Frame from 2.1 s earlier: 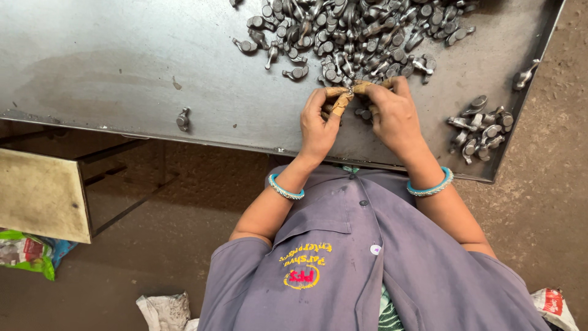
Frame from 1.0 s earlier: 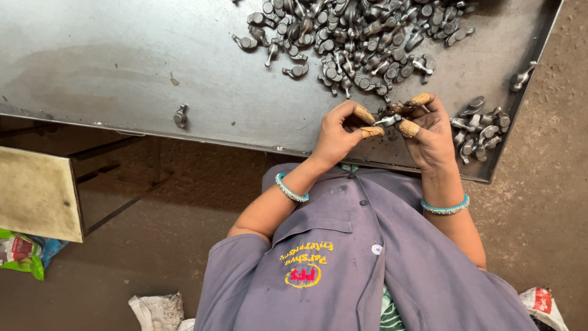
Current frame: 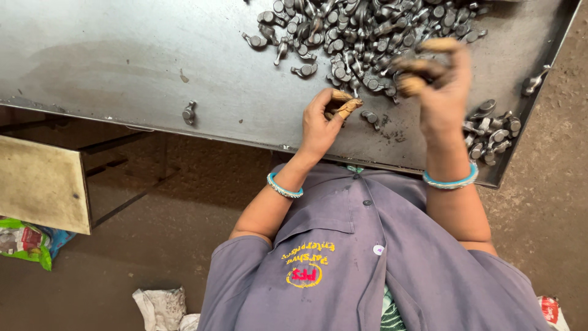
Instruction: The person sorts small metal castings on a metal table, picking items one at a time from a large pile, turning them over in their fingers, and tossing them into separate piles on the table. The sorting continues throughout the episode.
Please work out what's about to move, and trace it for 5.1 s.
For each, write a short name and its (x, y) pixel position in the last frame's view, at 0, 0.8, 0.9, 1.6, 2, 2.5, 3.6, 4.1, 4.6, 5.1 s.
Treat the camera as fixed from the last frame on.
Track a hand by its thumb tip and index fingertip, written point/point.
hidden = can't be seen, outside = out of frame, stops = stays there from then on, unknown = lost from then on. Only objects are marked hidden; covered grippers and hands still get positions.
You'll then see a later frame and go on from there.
small steel rocker casting: (370, 119) (370, 119) (370, 119) hidden hidden hidden (389, 115) hidden hidden hidden
small steel rocker casting: hidden (415, 111) (416, 112) (447, 65) hidden hidden hidden hidden hidden hidden
small steel rocker casting: hidden (390, 95) (390, 95) (390, 95) (390, 103) (390, 112) hidden hidden hidden hidden
small steel rocker casting: hidden hidden hidden hidden hidden hidden hidden (370, 118) (390, 111) (393, 119)
left hand: (352, 105)/(348, 100) (359, 107)/(356, 95) (368, 112)/(362, 99) (360, 118)/(361, 101) (362, 118)/(362, 100) (376, 126)/(377, 108) (368, 110)/(374, 99) (341, 99)/(332, 60) (347, 108)/(343, 77) (374, 124)/(377, 109)
right hand: (398, 84)/(418, 57) (432, 112)/(433, 90) (433, 112)/(433, 90) (435, 86)/(452, 65) (380, 107)/(381, 91) (404, 115)/(408, 100) (396, 124)/(407, 111) (383, 108)/(395, 89) (403, 108)/(409, 97) (408, 114)/(405, 107)

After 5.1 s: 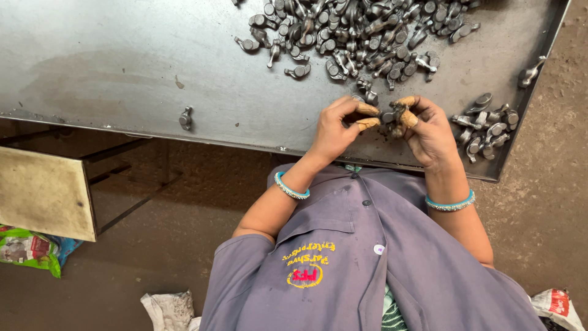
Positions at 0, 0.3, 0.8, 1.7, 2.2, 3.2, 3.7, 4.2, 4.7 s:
small steel rocker casting: (390, 117) (384, 126) (391, 95) hidden hidden hidden hidden hidden hidden
small steel rocker casting: hidden hidden hidden (387, 125) (392, 123) (399, 120) (393, 122) (387, 130) hidden
small steel rocker casting: (247, 44) (247, 44) (247, 44) (247, 44) (247, 44) (247, 44) (247, 44) (247, 44) (260, 52)
left hand: (371, 122)/(373, 107) (362, 127)/(367, 117) (350, 111)/(346, 86) (355, 119)/(357, 80) (355, 121)/(367, 85) (346, 110)/(344, 87) (335, 98)/(330, 75) (278, 63)/outside (277, 77)/(257, 2)
right hand: (405, 111)/(401, 104) (389, 126)/(391, 114) (381, 103)/(395, 73) (395, 130)/(406, 109) (392, 127)/(406, 112) (377, 129)/(390, 107) (401, 123)/(404, 109) (400, 124)/(397, 115) (367, 120)/(356, 104)

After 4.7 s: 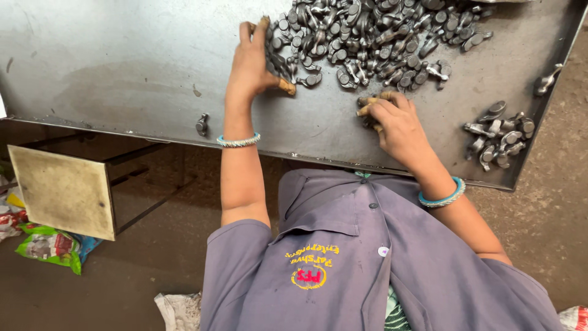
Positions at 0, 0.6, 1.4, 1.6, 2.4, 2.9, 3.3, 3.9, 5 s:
small steel rocker casting: (367, 107) (414, 118) hidden hidden hidden hidden hidden hidden hidden
small steel rocker casting: hidden hidden hidden (385, 107) (406, 119) (396, 128) (443, 89) hidden hidden
small steel rocker casting: hidden hidden hidden hidden hidden hidden (384, 134) (400, 130) hidden
left hand: (289, 84)/(271, 13) (332, 121)/(318, 73) (360, 128)/(344, 86) (359, 128)/(345, 84) (381, 132)/(377, 99) (382, 126)/(386, 115) (355, 103)/(354, 91) (368, 129)/(370, 104) (366, 133)/(361, 106)
right hand: (378, 127)/(367, 111) (425, 114)/(416, 105) (388, 115)/(388, 94) (394, 119)/(389, 106) (420, 124)/(430, 111) (404, 132)/(403, 122) (428, 107)/(446, 87) (398, 138)/(409, 126) (399, 129)/(388, 116)

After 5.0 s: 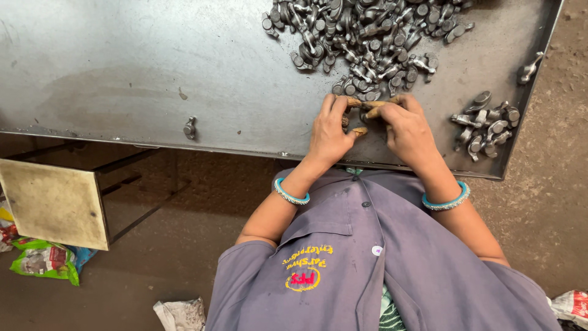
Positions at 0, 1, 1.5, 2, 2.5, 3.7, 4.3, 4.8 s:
small steel rocker casting: (366, 112) (415, 119) (448, 75) hidden hidden hidden hidden hidden
small steel rocker casting: hidden hidden hidden (382, 120) (382, 125) (400, 133) (391, 140) hidden
left hand: (356, 129)/(350, 102) (365, 128)/(366, 111) (369, 112)/(365, 103) (365, 110)/(369, 95) (368, 116)/(370, 102) (353, 118)/(357, 82) (351, 119)/(358, 84) (355, 123)/(365, 94)
right hand: (389, 124)/(377, 111) (427, 114)/(416, 108) (437, 89)/(452, 70) (385, 120)/(393, 107) (392, 122)/(391, 116) (386, 142)/(409, 119) (399, 138)/(394, 117) (397, 103)/(397, 86)

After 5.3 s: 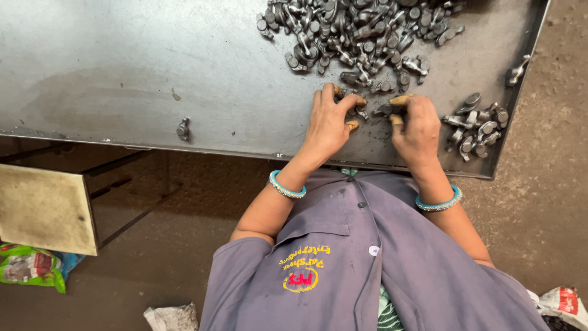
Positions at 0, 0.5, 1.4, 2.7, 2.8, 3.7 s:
small steel rocker casting: (384, 109) (412, 104) (394, 126) hidden hidden hidden
left hand: (351, 125)/(358, 100) (361, 121)/(367, 101) (376, 121)/(380, 116) (361, 113)/(359, 106) (361, 113)/(359, 106) (351, 115)/(350, 102)
right hand: (395, 116)/(399, 102) (423, 108)/(422, 105) (408, 123)/(402, 118) (427, 98)/(423, 89) (422, 101)/(419, 95) (394, 122)/(401, 108)

